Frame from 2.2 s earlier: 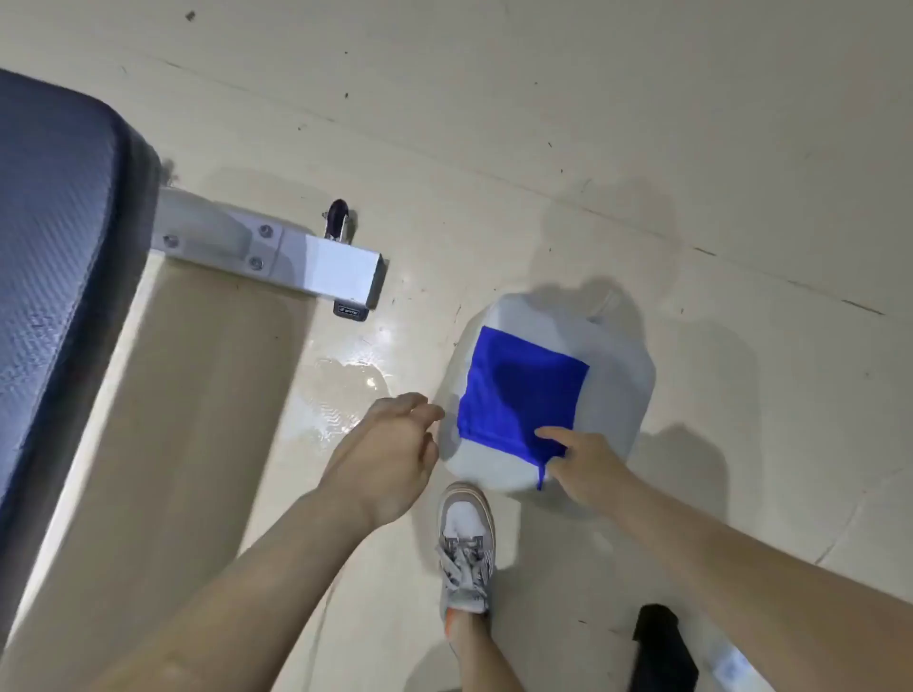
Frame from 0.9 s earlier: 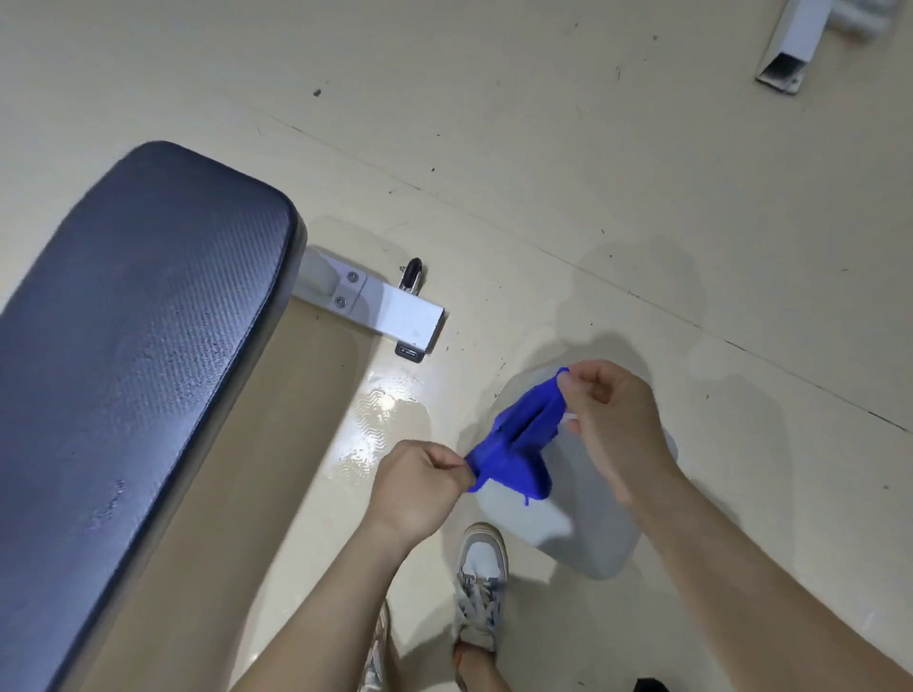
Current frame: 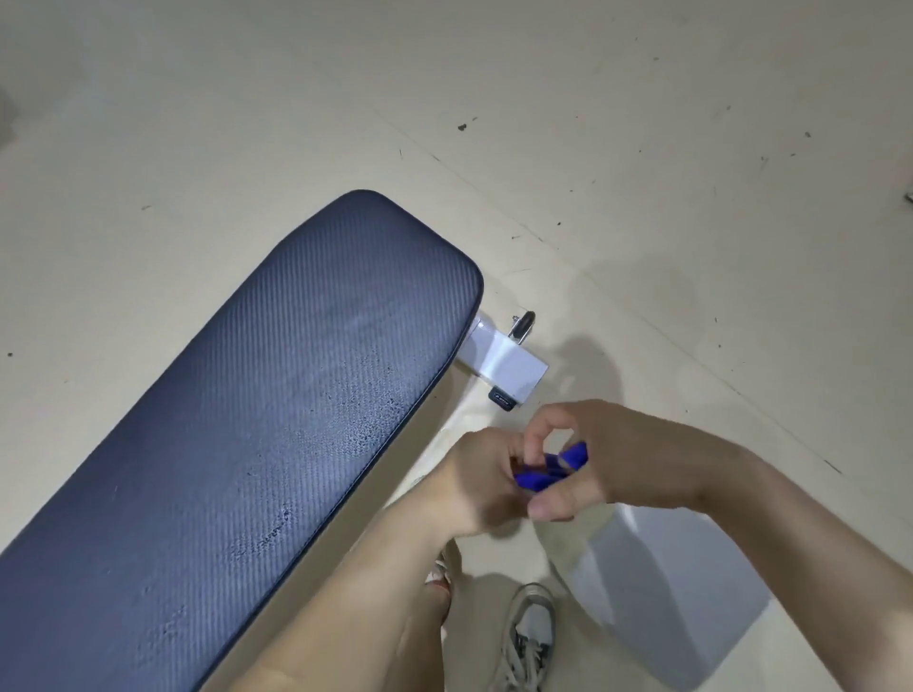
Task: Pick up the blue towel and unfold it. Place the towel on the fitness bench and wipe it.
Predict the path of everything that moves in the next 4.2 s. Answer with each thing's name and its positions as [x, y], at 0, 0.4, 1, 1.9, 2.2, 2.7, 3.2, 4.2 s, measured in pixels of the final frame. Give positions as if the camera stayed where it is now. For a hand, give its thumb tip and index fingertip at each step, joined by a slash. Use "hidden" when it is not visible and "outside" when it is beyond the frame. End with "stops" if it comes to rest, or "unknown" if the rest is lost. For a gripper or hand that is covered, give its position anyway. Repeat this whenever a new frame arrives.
blue towel: [551, 469] [525, 455] [478, 408] [417, 265] [382, 233] [341, 290] [349, 256] [333, 263]
left hand: [566, 515]/[559, 502] [485, 487]/[456, 504] [497, 375]/[518, 385] [355, 189]/[373, 200] [333, 205]/[337, 165] [326, 291]/[321, 257] [376, 233]/[359, 190] [297, 306]/[297, 312]
right hand: [522, 511]/[530, 473] [566, 407]/[559, 425] [500, 421]/[479, 389] [467, 316]/[464, 307] [427, 289]/[425, 233] [346, 344]/[352, 301] [420, 284]/[404, 241] [367, 281]/[372, 265]

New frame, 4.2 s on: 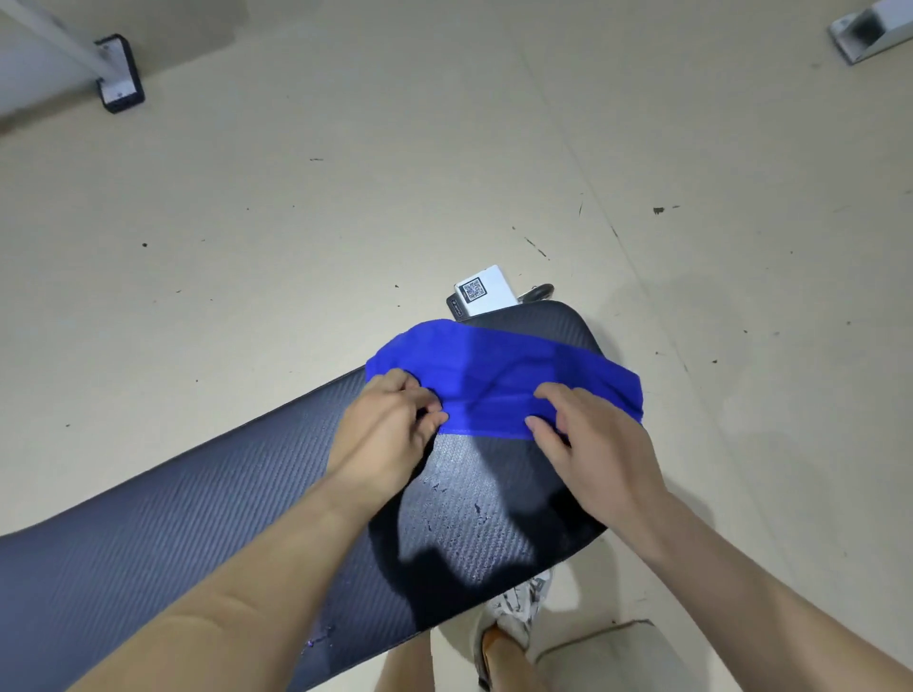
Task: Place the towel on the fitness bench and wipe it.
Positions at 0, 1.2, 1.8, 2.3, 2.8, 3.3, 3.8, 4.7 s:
blue towel: [499, 380] [485, 351] [512, 380] [348, 418] [376, 416] [515, 399] [542, 456] [463, 409]
left hand: [442, 410]/[437, 412] [472, 398]/[453, 403] [511, 369]/[478, 311] [295, 383]/[286, 415] [357, 378]/[351, 359] [512, 398]/[496, 332] [570, 554]/[568, 486] [424, 393]/[430, 341]
right hand: [530, 423]/[540, 400] [607, 382]/[584, 379] [519, 299]/[520, 283] [328, 372]/[353, 386] [384, 358]/[404, 342] [547, 393]/[568, 344] [582, 561]/[617, 528] [455, 423]/[455, 373]

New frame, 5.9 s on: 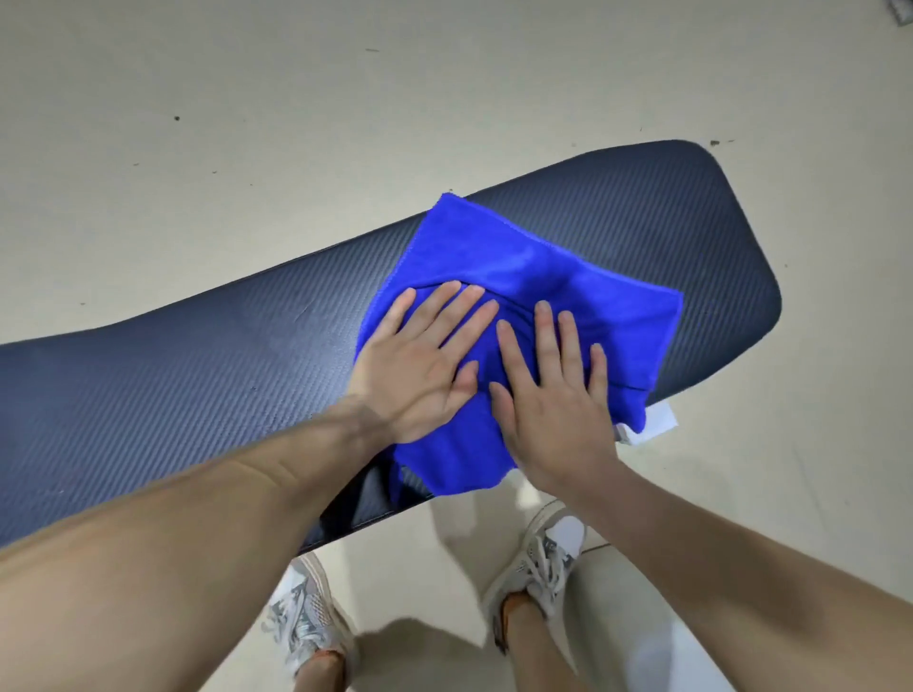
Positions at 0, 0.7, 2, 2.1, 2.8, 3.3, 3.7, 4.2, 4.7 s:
blue towel: [511, 340] [468, 264] [268, 405] [235, 418] [158, 425] [331, 443] [324, 360] [469, 273] [594, 258]
left hand: [469, 365]/[479, 308] [433, 217]/[420, 187] [234, 436]/[239, 370] [203, 449]/[203, 382] [130, 447]/[104, 388] [307, 479]/[288, 412] [305, 377]/[269, 321] [441, 254]/[408, 208] [591, 258]/[564, 205]
right hand: [499, 383]/[511, 328] [473, 221]/[463, 178] [264, 419]/[290, 361] [230, 431]/[254, 369] [157, 422]/[138, 363] [338, 456]/[330, 390] [332, 361]/[324, 309] [470, 255]/[461, 208] [600, 241]/[597, 192]

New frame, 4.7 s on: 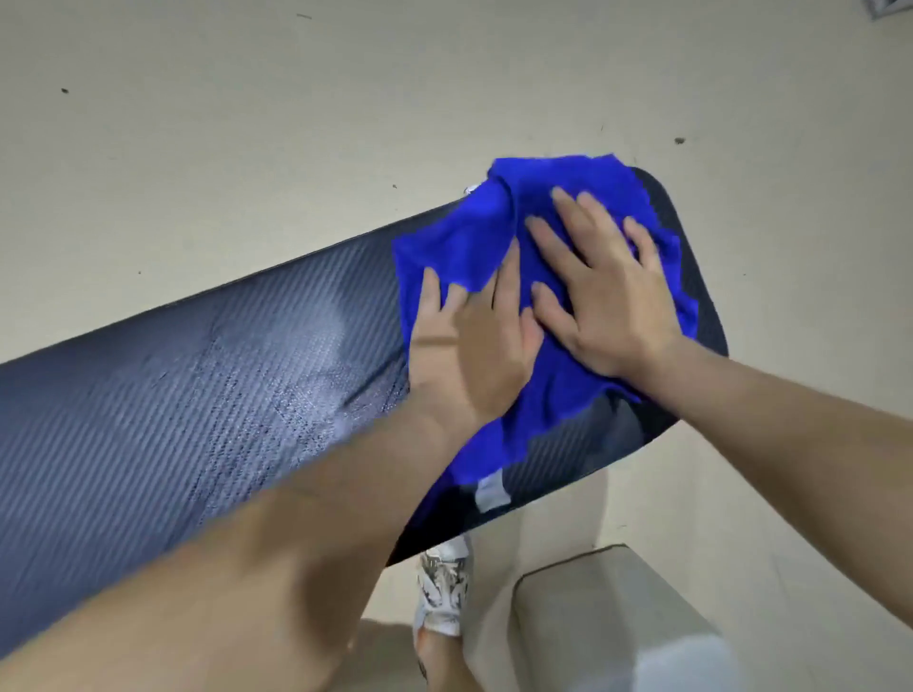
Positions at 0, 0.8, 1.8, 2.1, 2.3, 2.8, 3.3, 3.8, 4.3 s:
blue towel: [531, 307] [443, 373] [110, 427] [19, 304] [203, 445] [247, 444] [407, 372] [486, 353] [287, 425]
left hand: [525, 310]/[497, 243] [391, 382]/[386, 305] outside outside [42, 556]/[39, 562] [214, 480]/[185, 414] [370, 382]/[382, 316] [473, 341]/[467, 274] [254, 426]/[264, 351]
right hand: [538, 288]/[538, 227] [436, 376]/[457, 312] [262, 327]/[250, 328] [304, 259]/[292, 239] [397, 501]/[393, 503] [255, 486]/[229, 430] [389, 433]/[403, 367] [463, 397]/[495, 336] [249, 477]/[299, 410]

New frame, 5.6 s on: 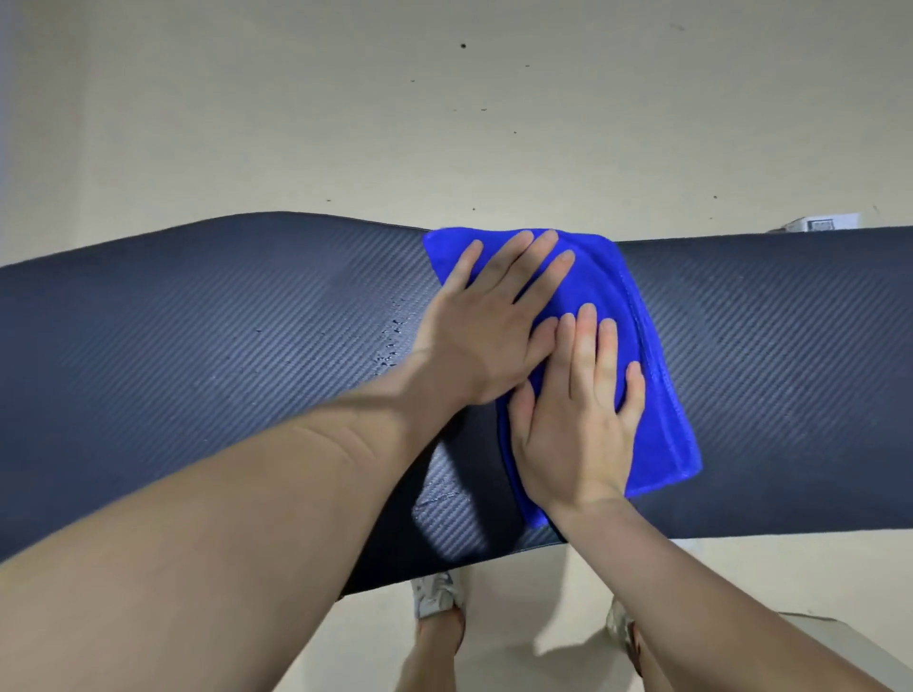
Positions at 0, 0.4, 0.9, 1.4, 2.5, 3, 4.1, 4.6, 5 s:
blue towel: [568, 357] [390, 331] [356, 327] [520, 325] [276, 303] [108, 330] [137, 338] [32, 445] [146, 471]
left hand: [552, 321]/[556, 254] [358, 299]/[357, 239] [327, 296]/[306, 230] [493, 298]/[475, 232] [246, 282]/[224, 217] [66, 322]/[60, 264] [116, 292]/[103, 239] outside [123, 442]/[87, 398]
right hand: [533, 380]/[576, 325] [355, 359]/[392, 298] [348, 361]/[358, 295] [501, 356]/[518, 297] [264, 323]/[280, 258] [91, 343]/[103, 275] [137, 365]/[133, 294] [21, 490]/[0, 422] [161, 508]/[155, 439]

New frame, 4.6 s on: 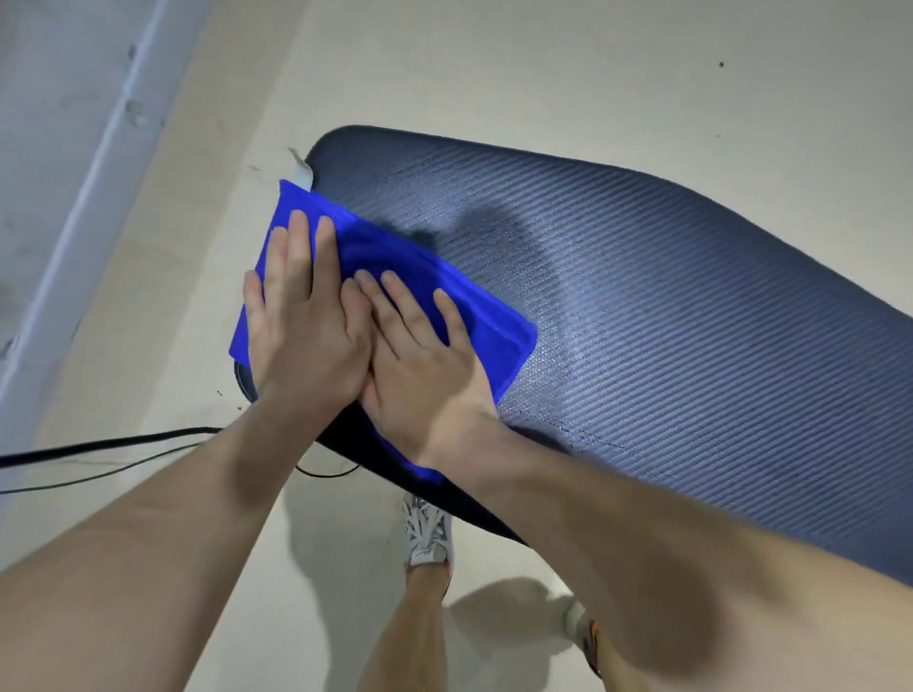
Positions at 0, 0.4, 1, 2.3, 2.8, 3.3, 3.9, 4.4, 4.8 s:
blue towel: [378, 321] [484, 390] [850, 492] [379, 339] [376, 210] [456, 182] [436, 260] [442, 251] [446, 246]
left hand: [346, 280]/[319, 224] [485, 356]/[448, 296] [892, 503]/[867, 431] [309, 331]/[274, 274] [279, 193]/[299, 220] [406, 120]/[426, 129] [496, 120]/[483, 142] [401, 156]/[419, 137] [405, 101]/[408, 121]
right hand: [360, 362]/[357, 286] [492, 432]/[493, 362] [841, 554]/[866, 492] [348, 378]/[328, 310] [318, 221]/[295, 172] [414, 202]/[441, 146] [462, 224]/[484, 191] [443, 159]/[445, 134] [438, 138]/[441, 146]

